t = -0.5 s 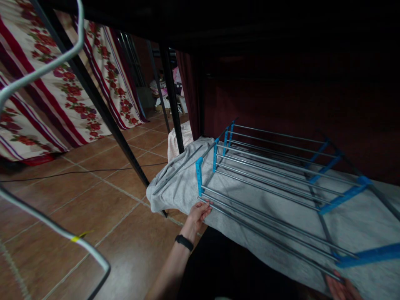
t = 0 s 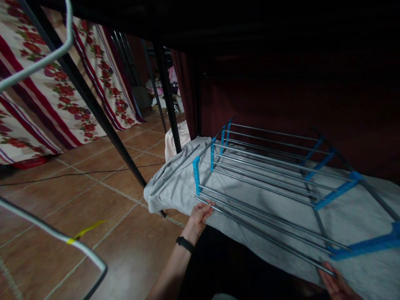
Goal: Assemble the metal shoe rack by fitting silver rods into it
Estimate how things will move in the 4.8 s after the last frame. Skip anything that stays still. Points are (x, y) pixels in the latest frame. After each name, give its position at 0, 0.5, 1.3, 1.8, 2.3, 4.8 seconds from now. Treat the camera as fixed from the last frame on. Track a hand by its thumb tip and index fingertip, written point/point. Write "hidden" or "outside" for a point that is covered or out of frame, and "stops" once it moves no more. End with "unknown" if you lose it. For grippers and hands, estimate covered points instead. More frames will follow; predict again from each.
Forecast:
silver metal rod: (251, 227) (247, 225) (233, 215) (237, 223) (233, 200) (252, 225)
left hand: (212, 205)/(210, 203) (217, 209)/(215, 206) (223, 215)/(224, 210) (238, 219)/(233, 216) (258, 230)/(257, 230) (197, 200)/(199, 195)

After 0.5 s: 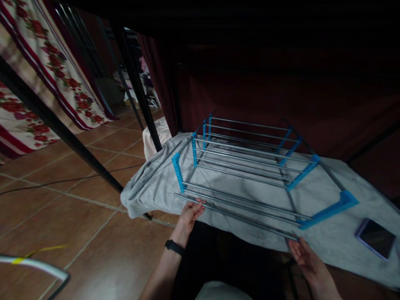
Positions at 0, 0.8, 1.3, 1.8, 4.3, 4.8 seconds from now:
silver metal rod: (231, 215) (218, 208) (223, 214) (217, 193) (236, 214) (236, 211)
left hand: (202, 204)/(200, 202) (209, 209)/(209, 204) (222, 211)/(218, 209) (241, 218)/(240, 218) (182, 198)/(183, 194) (186, 193)/(182, 193)

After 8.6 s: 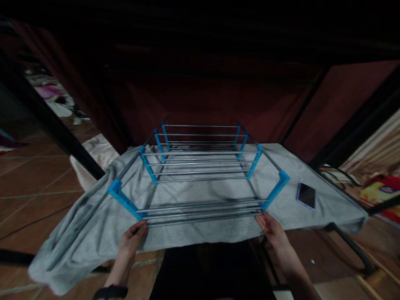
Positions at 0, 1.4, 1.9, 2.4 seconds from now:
silver metal rod: (204, 220) (207, 212) (208, 212) hidden
right hand: (265, 215)/(267, 214) (272, 193)/(270, 196) (272, 193)/(268, 191) unknown

